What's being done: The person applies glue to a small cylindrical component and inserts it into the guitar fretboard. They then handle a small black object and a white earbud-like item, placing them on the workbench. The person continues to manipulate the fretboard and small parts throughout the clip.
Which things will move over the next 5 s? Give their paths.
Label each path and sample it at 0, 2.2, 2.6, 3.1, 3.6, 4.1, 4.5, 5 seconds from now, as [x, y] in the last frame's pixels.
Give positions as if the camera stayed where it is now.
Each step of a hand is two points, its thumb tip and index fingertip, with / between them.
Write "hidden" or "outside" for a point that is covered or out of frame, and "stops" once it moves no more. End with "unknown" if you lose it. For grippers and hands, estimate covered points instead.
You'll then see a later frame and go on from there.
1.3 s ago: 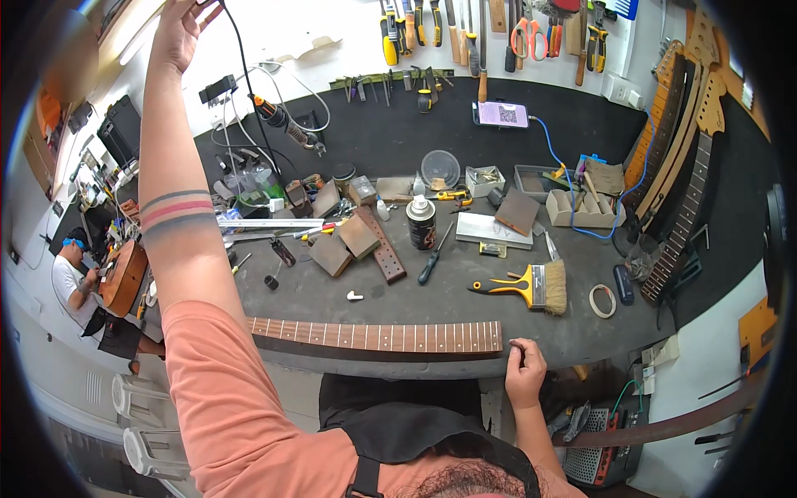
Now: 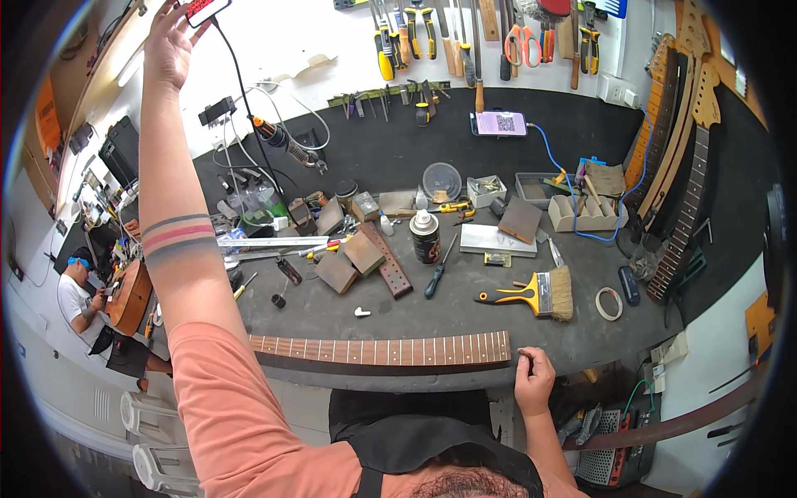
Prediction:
small black glue bottle: [289, 270] [289, 270] [289, 270] [295, 266] [240, 285] [306, 285] [317, 299] [298, 283]
wide paintbrush with yellow and black handle: [537, 295] [537, 295] [537, 295] [537, 295] [537, 295] [537, 295] [539, 295] [566, 259]
left hand: [181, 7]/outside [308, 355]/[300, 352] [247, 306]/[243, 302] [304, 275]/[299, 267] [258, 290]/[257, 283] [312, 298]/[313, 282] [317, 313]/[322, 297] [299, 290]/[299, 275]

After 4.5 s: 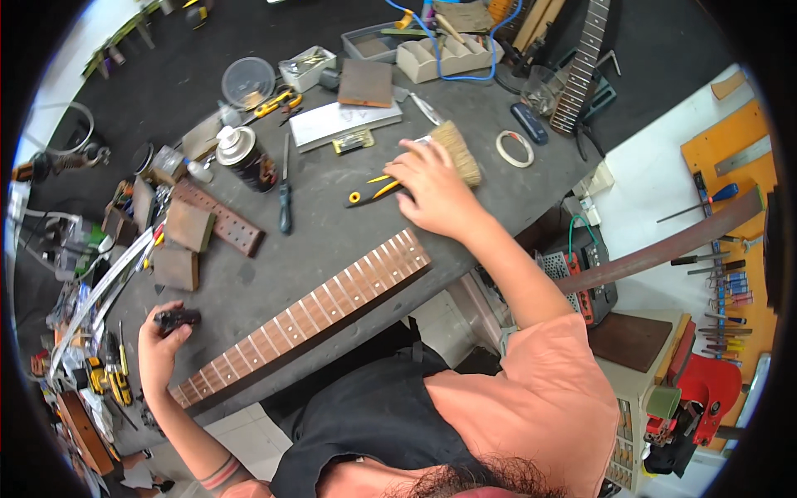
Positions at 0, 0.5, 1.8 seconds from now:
small black glue bottle: [177, 320] [146, 321] [216, 429]
wide paintbrush with yellow and black handle: [426, 167] [449, 111] [221, 396]
slim yellow and black hand tool: [381, 178] [381, 178] [192, 412]
left hand: [188, 333]/[181, 309] [153, 327]/[144, 306] [220, 447]/[217, 408]
right hand: [404, 194]/[392, 171] [443, 122]/[431, 105] [221, 399]/[217, 394]

